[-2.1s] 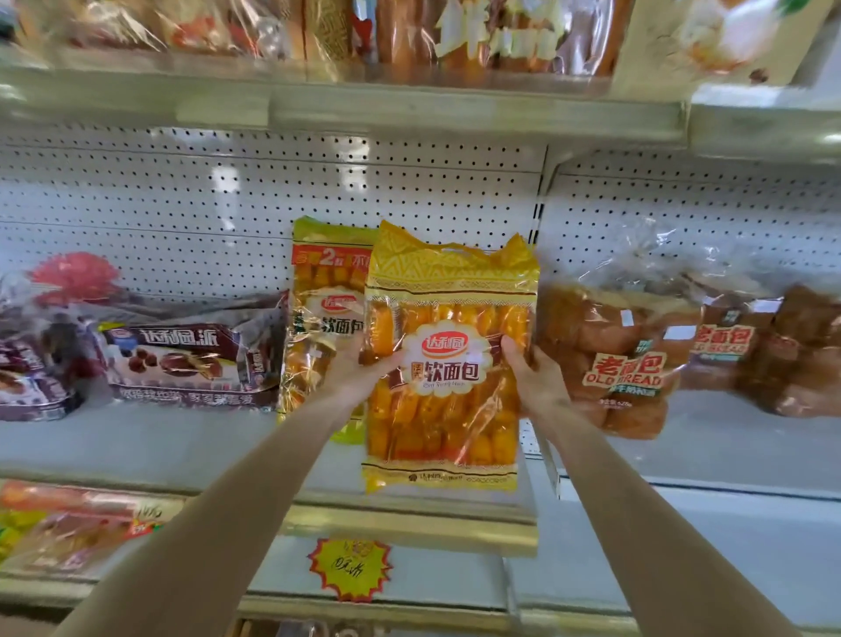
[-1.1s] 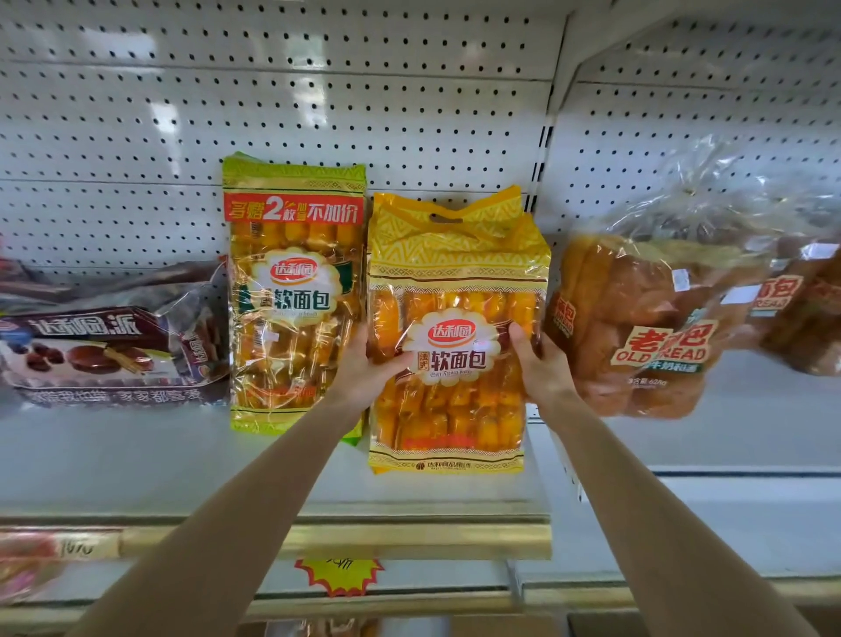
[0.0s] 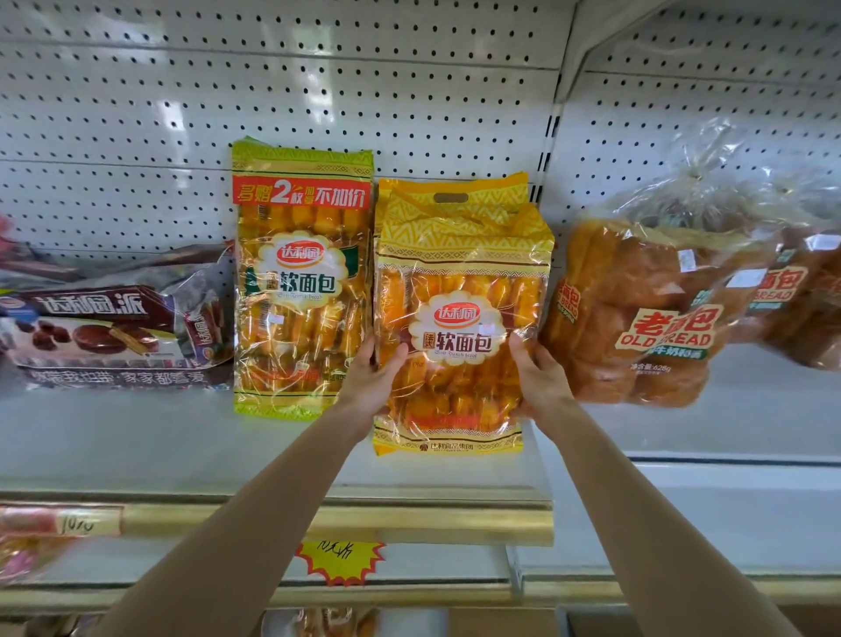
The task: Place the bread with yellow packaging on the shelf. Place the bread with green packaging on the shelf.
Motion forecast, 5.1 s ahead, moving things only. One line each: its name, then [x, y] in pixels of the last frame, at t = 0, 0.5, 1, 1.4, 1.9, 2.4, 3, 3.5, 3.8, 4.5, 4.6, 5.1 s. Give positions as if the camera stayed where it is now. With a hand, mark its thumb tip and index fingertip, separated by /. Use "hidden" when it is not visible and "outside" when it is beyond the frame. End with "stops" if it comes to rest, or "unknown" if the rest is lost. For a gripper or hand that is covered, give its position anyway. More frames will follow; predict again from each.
yellow bag of soft bread: [457, 324] [457, 309] [457, 299] [457, 299] [457, 302] [454, 309] stops
left hand: [406, 338]/[377, 322] [404, 318]/[385, 304] [404, 308]/[388, 296] [401, 309]/[386, 298] [404, 306]/[379, 293] [439, 331]/[402, 301] unknown
right hand: [511, 331]/[524, 341] [509, 313]/[515, 328] [510, 316]/[511, 320] [511, 314]/[515, 321] [516, 307]/[536, 308] [571, 326]/[575, 316] unknown

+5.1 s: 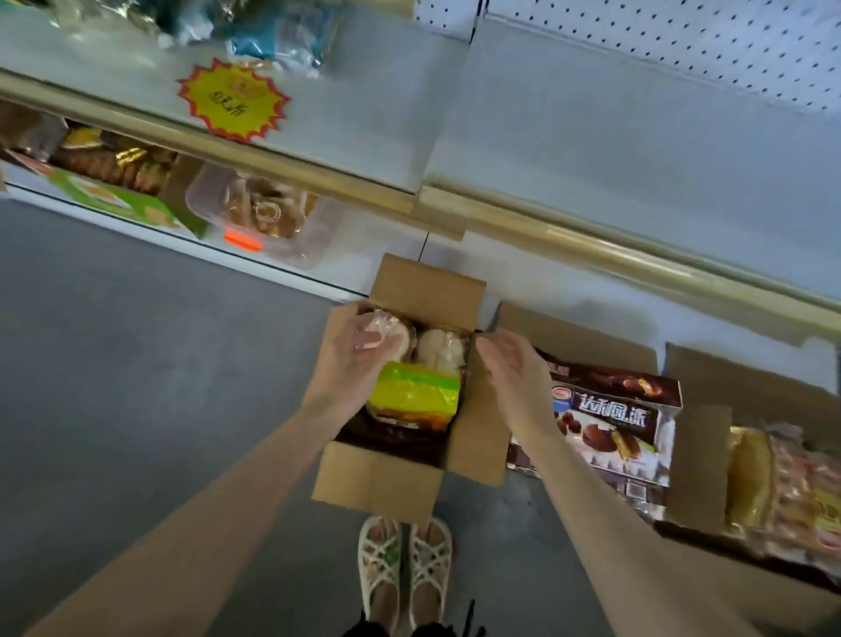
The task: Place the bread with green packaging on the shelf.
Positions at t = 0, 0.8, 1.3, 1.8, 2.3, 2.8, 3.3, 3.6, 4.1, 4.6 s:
green bag of soft bread: [413, 398] [409, 394] [412, 395] [408, 392] [319, 348] hidden hidden hidden hidden hidden
left hand: [396, 333]/[377, 315] [393, 394]/[367, 379] [395, 385]/[387, 378] [384, 375]/[378, 377] [241, 287]/[221, 235] unknown
right hand: [479, 339]/[488, 328] [427, 397]/[446, 383] [427, 389]/[433, 390] [429, 375]/[436, 387] [353, 228]/[385, 281] unknown

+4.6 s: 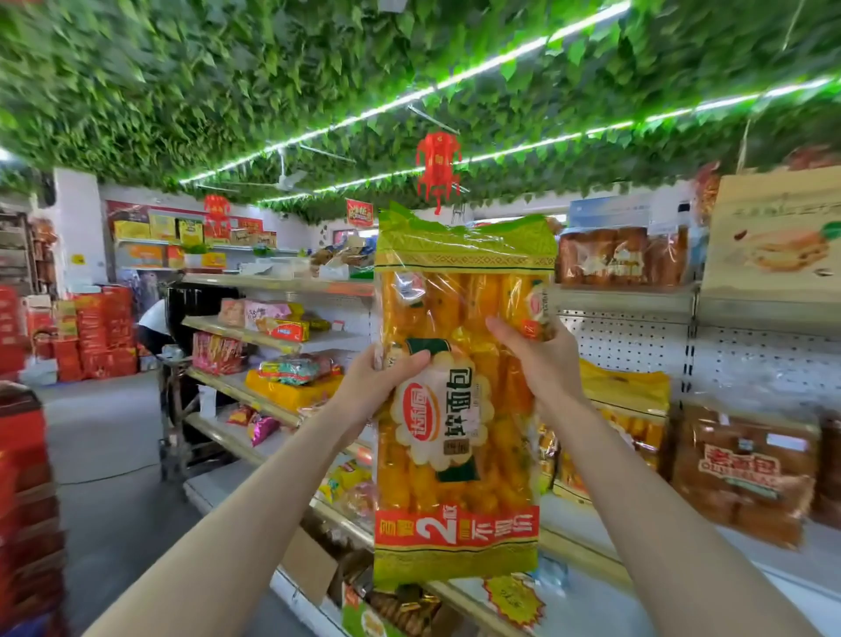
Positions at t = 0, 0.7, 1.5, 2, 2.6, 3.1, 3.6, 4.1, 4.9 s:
green bag of soft bread: [460, 401] [408, 382] [391, 359] [388, 370] [414, 373] [423, 373] [414, 368] [423, 376] [428, 396]
left hand: [428, 357]/[423, 354] [388, 346]/[396, 349] [390, 333]/[406, 328] [389, 337]/[409, 328] [403, 323]/[427, 327] [416, 331]/[435, 337] [412, 328]/[425, 332] [410, 326]/[421, 325] [417, 330]/[426, 320]
right hand: [483, 314]/[507, 308] [419, 311]/[465, 307] [395, 310]/[435, 302] [373, 312]/[428, 307] [428, 311]/[430, 315] [442, 307]/[455, 315] [426, 312]/[473, 310] [440, 318]/[476, 322] [435, 331]/[436, 335]

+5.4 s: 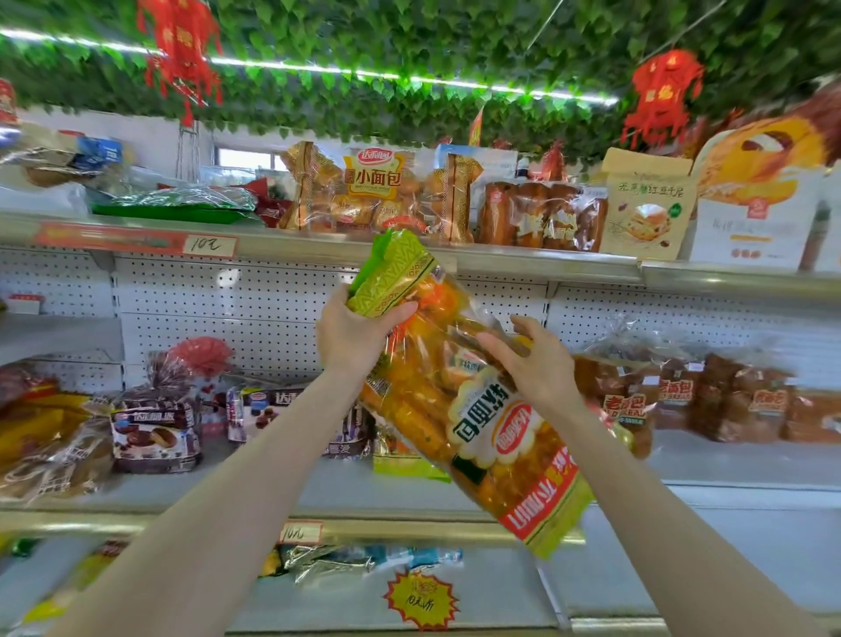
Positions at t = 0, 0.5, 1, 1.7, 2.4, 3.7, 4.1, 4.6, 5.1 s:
green bag of soft bread: [467, 394] [496, 368] [493, 385] [494, 397] [482, 385] [464, 388] [439, 398] [415, 381] [415, 387]
left hand: [418, 298]/[381, 287] [409, 295]/[374, 300] [402, 312]/[373, 309] [460, 369]/[422, 291] [459, 369]/[436, 364] [444, 359]/[406, 335] [418, 380]/[382, 356] [395, 376]/[378, 357] [398, 385]/[381, 368]
right hand: [477, 333]/[506, 316] [507, 319]/[563, 285] [511, 321]/[519, 335] [496, 301]/[508, 314] [493, 321]/[550, 264] [499, 374]/[502, 363] [467, 387]/[478, 376] [436, 383]/[444, 369] [436, 390]/[444, 374]

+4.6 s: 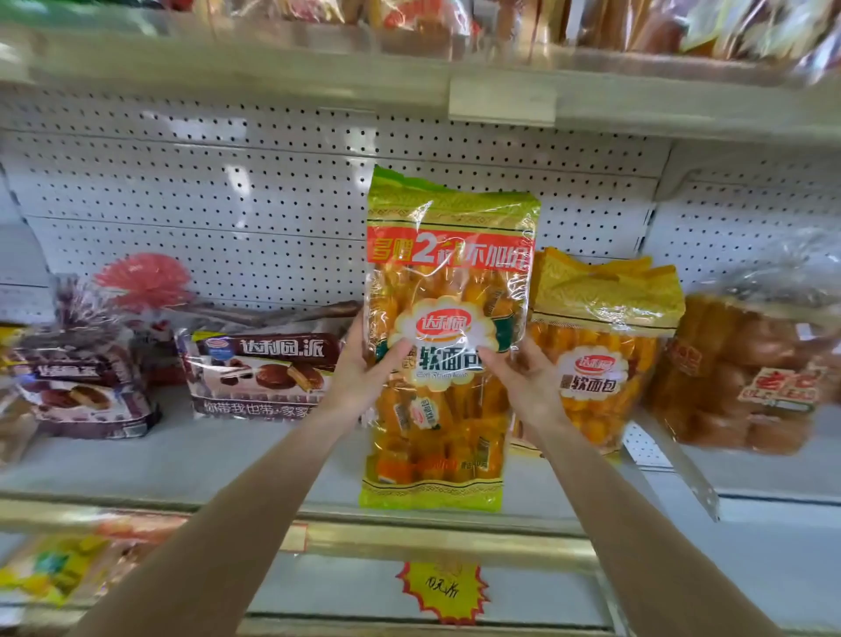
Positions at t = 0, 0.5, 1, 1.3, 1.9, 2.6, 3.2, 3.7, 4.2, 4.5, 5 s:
green bag of soft bread: [444, 344] [443, 343] [444, 354] [444, 357] [446, 368] [445, 357] [450, 334] [451, 332] [450, 331] [450, 327] [451, 323]
left hand: [410, 338]/[383, 302] [416, 344]/[391, 313] [416, 350]/[396, 321] [421, 363]/[392, 326] [420, 387]/[382, 354] [417, 380]/[394, 351] [421, 370]/[398, 336] [421, 373]/[399, 338] [428, 379]/[390, 353] [429, 378]/[398, 350] [425, 377]/[403, 348]
right hand: [480, 351]/[493, 323] [475, 351]/[488, 325] [475, 356]/[486, 332] [473, 356]/[489, 332] [477, 378]/[495, 367] [480, 366]/[495, 366] [481, 352]/[491, 350] [480, 350]/[494, 347] [476, 352]/[497, 354] [477, 351]/[493, 349] [476, 352]/[491, 345]

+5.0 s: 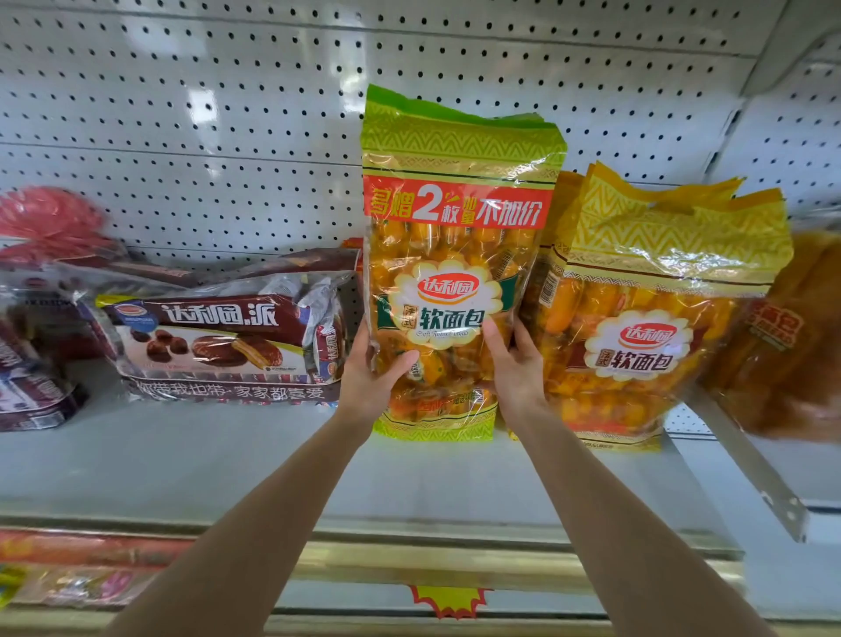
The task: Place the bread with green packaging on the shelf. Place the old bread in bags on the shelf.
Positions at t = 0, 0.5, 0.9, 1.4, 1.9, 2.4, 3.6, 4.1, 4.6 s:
green bag of soft bread: [451, 278] [448, 285] [451, 292] [483, 399] [483, 399] [483, 399] hidden hidden hidden
left hand: [415, 352]/[385, 312] [422, 356]/[370, 316] [419, 361]/[357, 327] [663, 478]/[542, 350] unknown
right hand: [485, 318]/[504, 307] [484, 317]/[511, 309] [512, 333]/[532, 325] outside unknown

